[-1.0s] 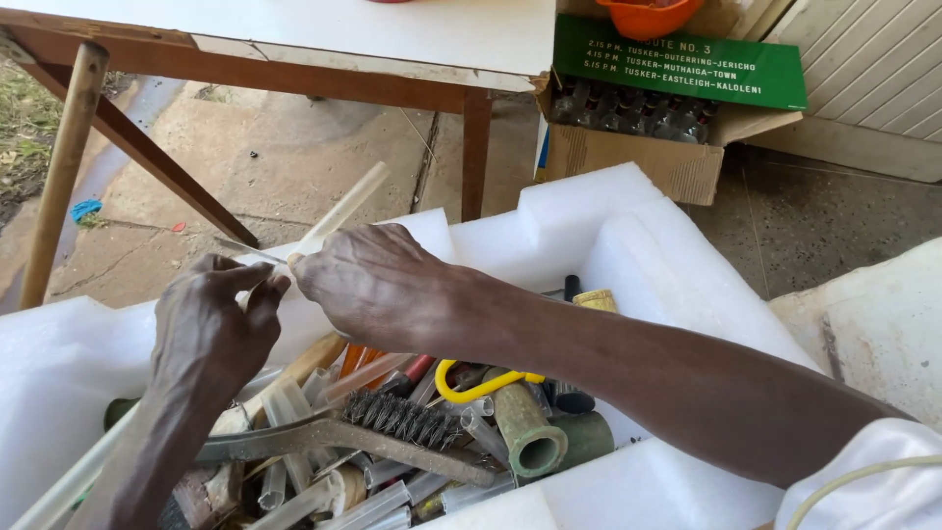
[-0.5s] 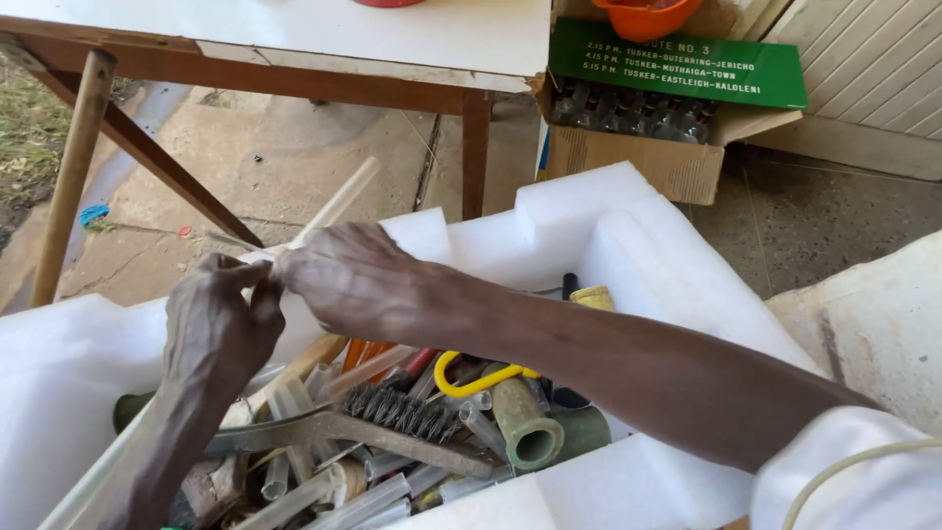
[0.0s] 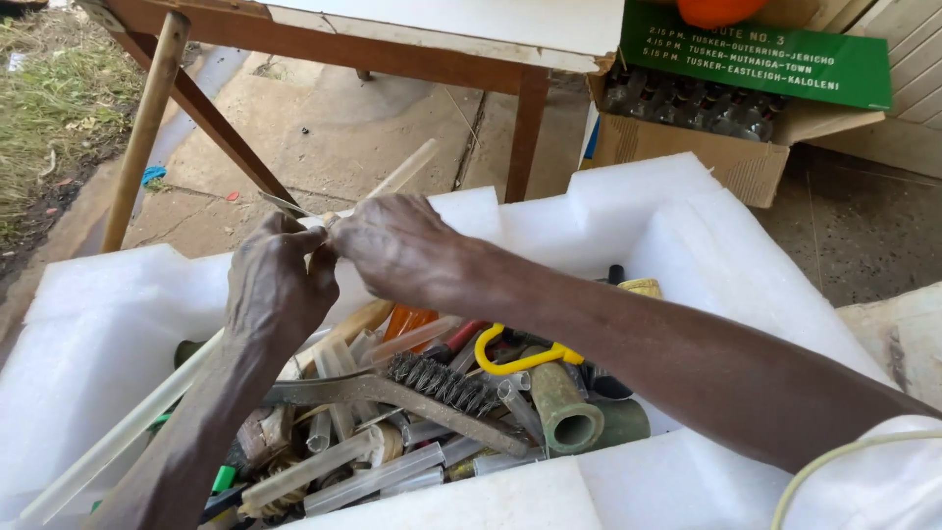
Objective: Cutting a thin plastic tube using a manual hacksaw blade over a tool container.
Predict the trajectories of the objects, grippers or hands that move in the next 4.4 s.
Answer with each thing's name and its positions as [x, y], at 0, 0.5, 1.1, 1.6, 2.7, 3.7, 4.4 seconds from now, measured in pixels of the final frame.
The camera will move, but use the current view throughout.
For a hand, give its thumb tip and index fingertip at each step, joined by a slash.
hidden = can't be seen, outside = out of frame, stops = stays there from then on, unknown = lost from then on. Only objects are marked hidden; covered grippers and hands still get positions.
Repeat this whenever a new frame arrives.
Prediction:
long translucent plastic tube: [199, 362] [226, 347] [195, 358] [202, 363] [217, 360] [33, 368] [180, 285]
thin metal hacksaw blade: [309, 215] [318, 201] [342, 220] [320, 218] [336, 213] [307, 318] [387, 337]
left hand: [331, 254]/[335, 239] [359, 254]/[360, 243] [328, 248]/[320, 241] [339, 252]/[332, 243] [364, 256]/[355, 244] [211, 208]/[208, 178] [368, 247]/[352, 224]
right hand: [371, 243]/[364, 273] [384, 250]/[381, 271] [416, 234]/[409, 268] [378, 247]/[378, 267] [411, 243]/[403, 273] [406, 335]/[414, 346] [395, 243]/[425, 213]

